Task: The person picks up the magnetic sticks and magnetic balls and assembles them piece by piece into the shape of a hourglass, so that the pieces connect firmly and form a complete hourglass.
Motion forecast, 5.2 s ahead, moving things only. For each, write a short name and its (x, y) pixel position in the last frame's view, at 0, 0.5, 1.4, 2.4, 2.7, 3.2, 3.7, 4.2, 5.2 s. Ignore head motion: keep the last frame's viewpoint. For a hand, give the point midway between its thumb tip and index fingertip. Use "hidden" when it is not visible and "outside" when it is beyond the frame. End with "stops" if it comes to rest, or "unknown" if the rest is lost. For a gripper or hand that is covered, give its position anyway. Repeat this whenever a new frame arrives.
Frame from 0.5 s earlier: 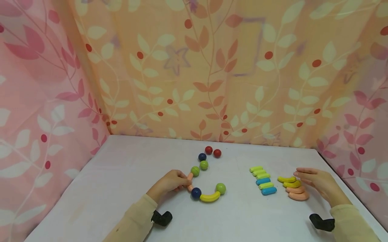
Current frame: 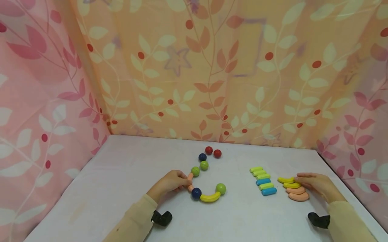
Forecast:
yellow curved magnetic stick: (287, 180) (286, 177) (280, 168) (231, 174) (227, 174) (223, 175) (221, 176) (218, 180) (222, 180)
left hand: (189, 184) (188, 184) (189, 184) (188, 183) (189, 184) (189, 183) (191, 181) (195, 182) (200, 178)
right hand: (297, 177) (292, 174) (281, 163) (229, 167) (224, 168) (220, 170) (221, 174) (218, 179) (223, 180)

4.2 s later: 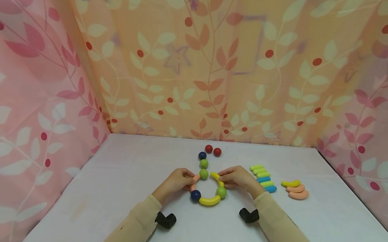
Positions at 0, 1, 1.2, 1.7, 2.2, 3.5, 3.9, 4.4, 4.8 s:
light green straight magnetic stick: (256, 167) (256, 167) (256, 167) (256, 167) (256, 167) (254, 167) (253, 166) (252, 164) (246, 156)
right hand: (218, 178) (223, 179) (223, 178) (233, 171) (256, 160) (257, 165) (256, 165) (255, 165) (246, 158)

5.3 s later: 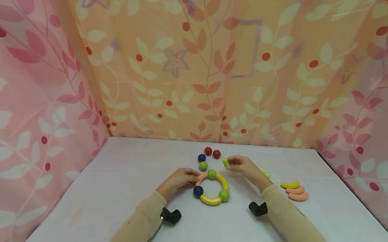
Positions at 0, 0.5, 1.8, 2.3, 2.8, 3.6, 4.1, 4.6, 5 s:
light green straight magnetic stick: (226, 163) (216, 168) (213, 172) stops
right hand: (225, 165) (216, 169) (218, 169) (239, 165) (248, 165) (259, 167) (260, 170) stops

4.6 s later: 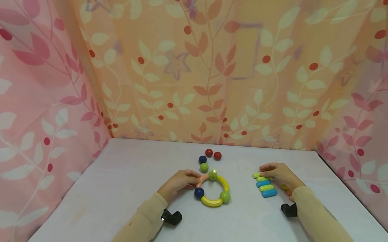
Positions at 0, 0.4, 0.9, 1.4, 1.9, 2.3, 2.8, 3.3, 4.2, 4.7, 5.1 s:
yellow curved magnetic stick: (223, 182) (223, 182) (223, 182) (223, 182) (223, 182) (223, 182) (220, 179) (217, 178) (213, 175) stops
light green straight magnetic stick: (213, 173) (213, 173) (213, 173) (213, 173) (213, 173) (213, 173) (212, 175) (207, 176) stops
light green straight magnetic stick: (258, 175) (257, 173) (252, 166) (232, 179) (222, 184) (224, 186) (224, 188) (224, 182) (222, 176) stops
right hand: (261, 173) (258, 173) (252, 168) (231, 180) (221, 185) (221, 187) (224, 192) (226, 186) (227, 177) (250, 170) (262, 172)

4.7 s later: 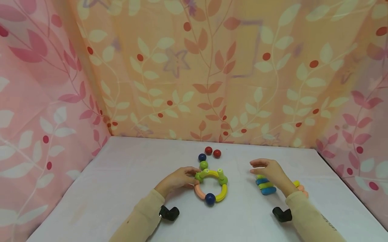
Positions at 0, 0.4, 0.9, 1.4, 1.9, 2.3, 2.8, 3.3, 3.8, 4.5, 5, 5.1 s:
light green straight magnetic stick: (204, 173) (204, 173) (204, 173) (204, 173) (204, 173) (204, 173) (204, 173) (204, 173) (205, 179) (208, 179) stops
light green straight magnetic stick: (261, 176) (261, 176) (261, 176) (259, 172) (244, 171) (226, 182) (214, 187) (212, 190) (219, 188) (222, 186) stops
left hand: (200, 180) (200, 180) (199, 180) (200, 180) (200, 180) (200, 180) (200, 180) (199, 181) (197, 186) (208, 181) (211, 178) (212, 178)
right hand: (250, 168) (261, 170) (262, 172) (259, 173) (242, 172) (226, 183) (213, 188) (210, 194) (218, 190) (220, 179) stops

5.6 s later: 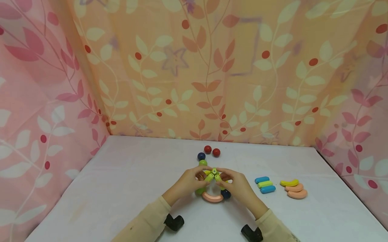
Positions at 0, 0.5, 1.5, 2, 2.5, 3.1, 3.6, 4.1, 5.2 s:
green magnetic ball: (202, 163) (202, 163) (202, 163) (202, 163) (203, 164) (203, 164) (210, 163) (215, 169) (215, 172)
left hand: (211, 178) (210, 179) (210, 179) (201, 176) (201, 162) (204, 164) (211, 163) (215, 170) (205, 177)
right hand: (216, 177) (216, 178) (216, 178) (224, 186) stops

